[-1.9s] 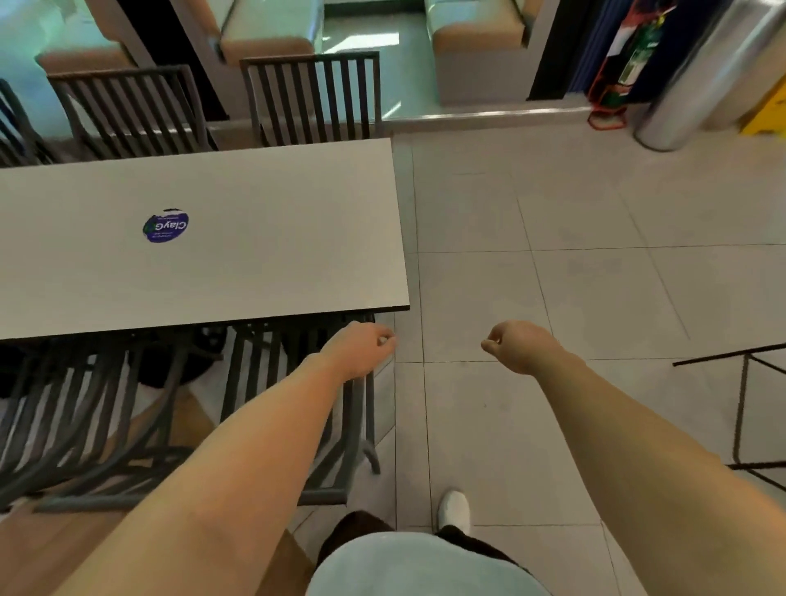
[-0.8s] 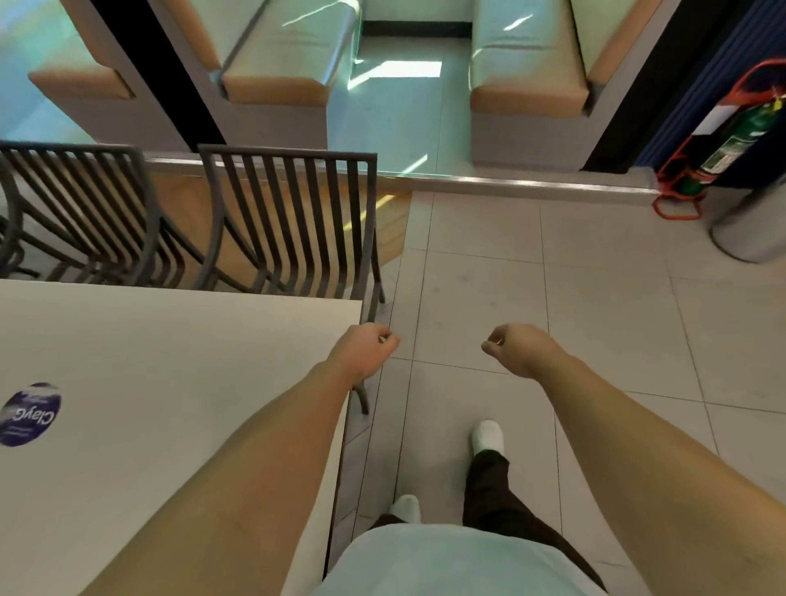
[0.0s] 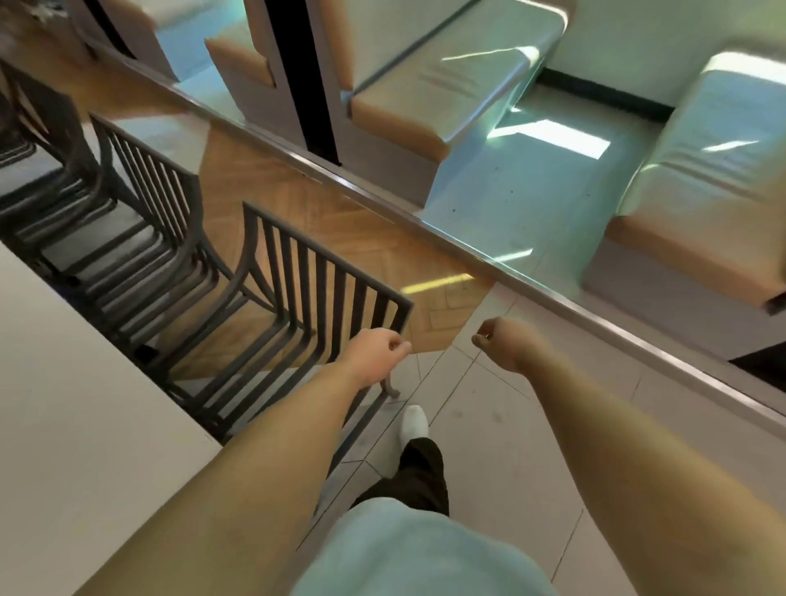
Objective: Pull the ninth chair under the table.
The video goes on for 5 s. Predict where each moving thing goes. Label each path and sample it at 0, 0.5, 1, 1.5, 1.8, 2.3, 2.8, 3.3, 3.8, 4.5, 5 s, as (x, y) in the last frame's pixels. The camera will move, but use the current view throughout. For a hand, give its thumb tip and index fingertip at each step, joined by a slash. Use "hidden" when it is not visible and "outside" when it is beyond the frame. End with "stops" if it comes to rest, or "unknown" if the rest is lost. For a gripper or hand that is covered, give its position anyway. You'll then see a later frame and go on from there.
left hand: (408, 343)/(406, 347) (414, 220)/(412, 233) (386, 181)/(389, 200) (304, 206)/(314, 220) (290, 245)/(301, 245) (302, 256)/(313, 261) (358, 269)/(351, 289) (341, 297)/(330, 306) (312, 312)/(303, 321) (309, 305)/(299, 315) (309, 306)/(299, 315)
right hand: (476, 334)/(483, 335) (470, 222)/(478, 230) (435, 174)/(446, 177) (350, 175)/(357, 180) (281, 189)/(292, 191) (277, 220)/(277, 224) (293, 234)/(290, 245) (267, 241)/(269, 252) (240, 254)/(244, 265) (236, 250)/(240, 260) (242, 254)/(240, 264)

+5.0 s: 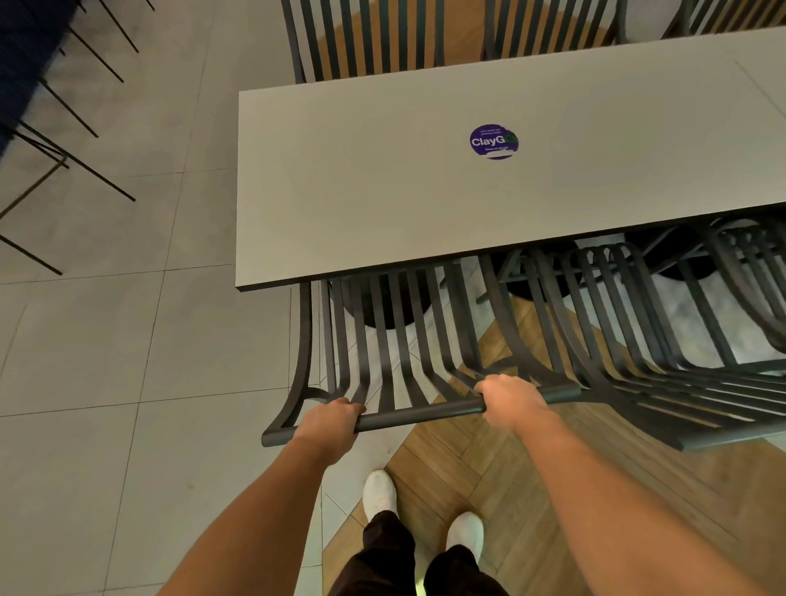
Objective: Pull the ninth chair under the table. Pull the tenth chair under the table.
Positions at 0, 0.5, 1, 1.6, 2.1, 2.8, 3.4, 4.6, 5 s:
left hand: (357, 422)/(365, 407) (458, 389)/(439, 368) (624, 390)/(601, 398) (735, 377)/(713, 389) (758, 395)/(729, 399) (767, 425)/(721, 400) (753, 384)/(723, 378) (748, 355)/(720, 353) outside/(728, 351)
right hand: (487, 406)/(480, 397) (510, 379)/(516, 383) (723, 389)/(726, 399) outside outside outside outside outside outside

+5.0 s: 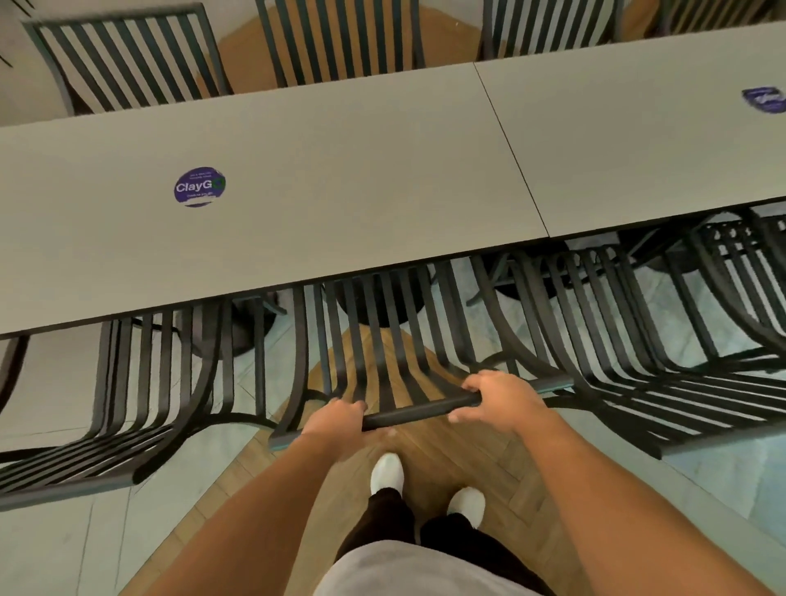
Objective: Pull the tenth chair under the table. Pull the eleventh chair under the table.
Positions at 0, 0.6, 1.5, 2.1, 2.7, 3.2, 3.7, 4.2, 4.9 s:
left hand: (392, 430)/(364, 416) (584, 364)/(562, 375) (713, 389)/(690, 398) outside/(707, 419) (717, 418)/(705, 407) (742, 388)/(729, 381) (731, 362)/(721, 357) (733, 355)/(717, 349) outside
right hand: (449, 412)/(463, 387) (677, 365)/(677, 388) outside outside outside outside outside outside outside

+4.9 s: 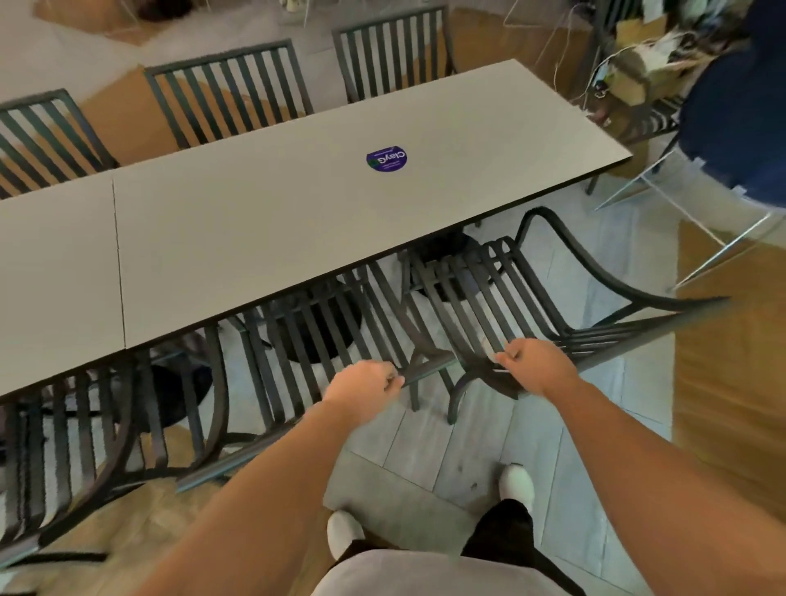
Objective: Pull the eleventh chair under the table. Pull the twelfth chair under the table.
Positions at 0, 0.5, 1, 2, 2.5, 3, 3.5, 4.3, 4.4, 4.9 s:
left hand: (398, 374)/(393, 384) (529, 365)/(524, 373) (568, 352)/(550, 358) (570, 367)/(565, 354) (587, 331)/(581, 324) (567, 297)/(566, 291) (573, 295)/(570, 290) (635, 271)/(583, 289) (627, 254)/(584, 273) (693, 172)/(681, 187)
right hand: (500, 351)/(511, 366) (627, 336)/(628, 340) (635, 343)/(637, 328) (661, 332)/(656, 329) (677, 295)/(672, 295) (657, 264)/(648, 266) (660, 260)/(647, 260) (666, 240)/(650, 239) (670, 220)/(662, 225) (754, 165)/(751, 173)

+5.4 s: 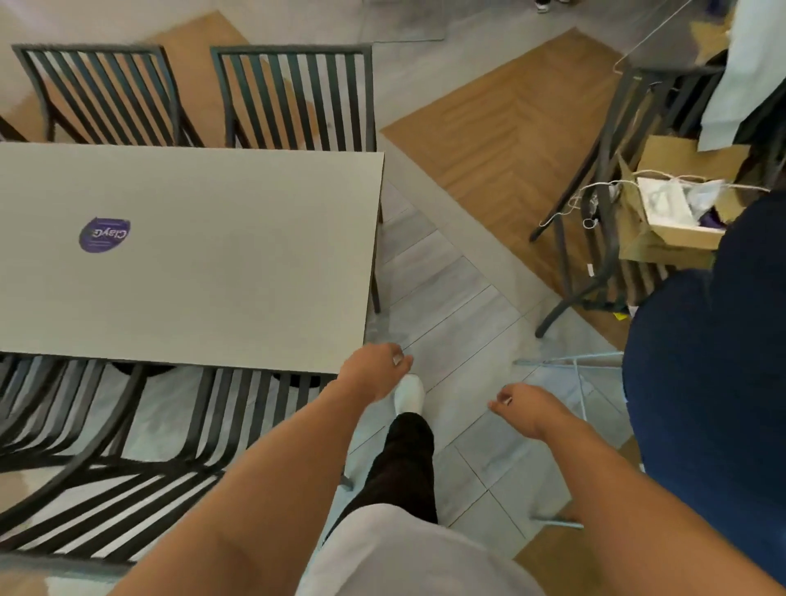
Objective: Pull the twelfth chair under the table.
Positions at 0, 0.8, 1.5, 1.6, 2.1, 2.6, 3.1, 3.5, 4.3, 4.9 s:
left hand: (410, 356)/(398, 361) (426, 145)/(418, 161) (394, 58)/(391, 75) (377, 52)/(376, 68) (318, 51)/(320, 68) (296, 58)/(305, 70) (312, 49)/(321, 60) (310, 39)/(328, 54) (335, 61)/(325, 78) (328, 75)/(319, 92)
right hand: (489, 402)/(502, 399) (489, 142)/(494, 148) (426, 43)/(430, 52) (409, 33)/(414, 42) (319, 16)/(324, 24) (264, 36)/(266, 48) (260, 30)/(237, 36) (265, 51)/(262, 64) (255, 55)/(256, 60) (247, 70)/(248, 75)

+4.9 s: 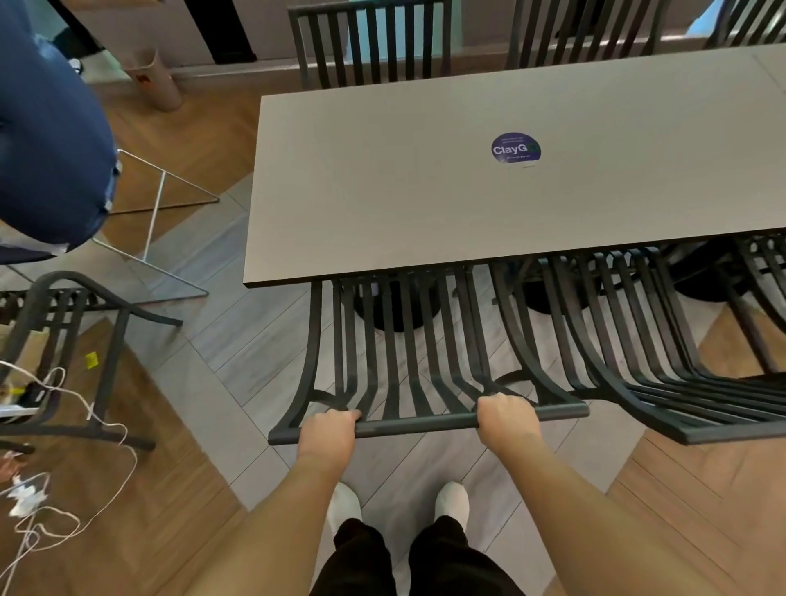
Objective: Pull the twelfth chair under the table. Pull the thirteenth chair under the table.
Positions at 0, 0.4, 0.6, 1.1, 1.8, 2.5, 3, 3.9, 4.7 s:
left hand: (335, 423)/(356, 406) (315, 418)/(338, 397) (316, 417)/(337, 397) (364, 439)/(355, 400) (613, 384)/(595, 395) (752, 394)/(723, 397) (759, 435)/(719, 407) (747, 380)/(725, 363) outside
right hand: (486, 417)/(487, 416) (463, 411)/(464, 408) (460, 410)/(463, 404) (442, 424)/(457, 403) (710, 395)/(723, 407) outside outside outside outside

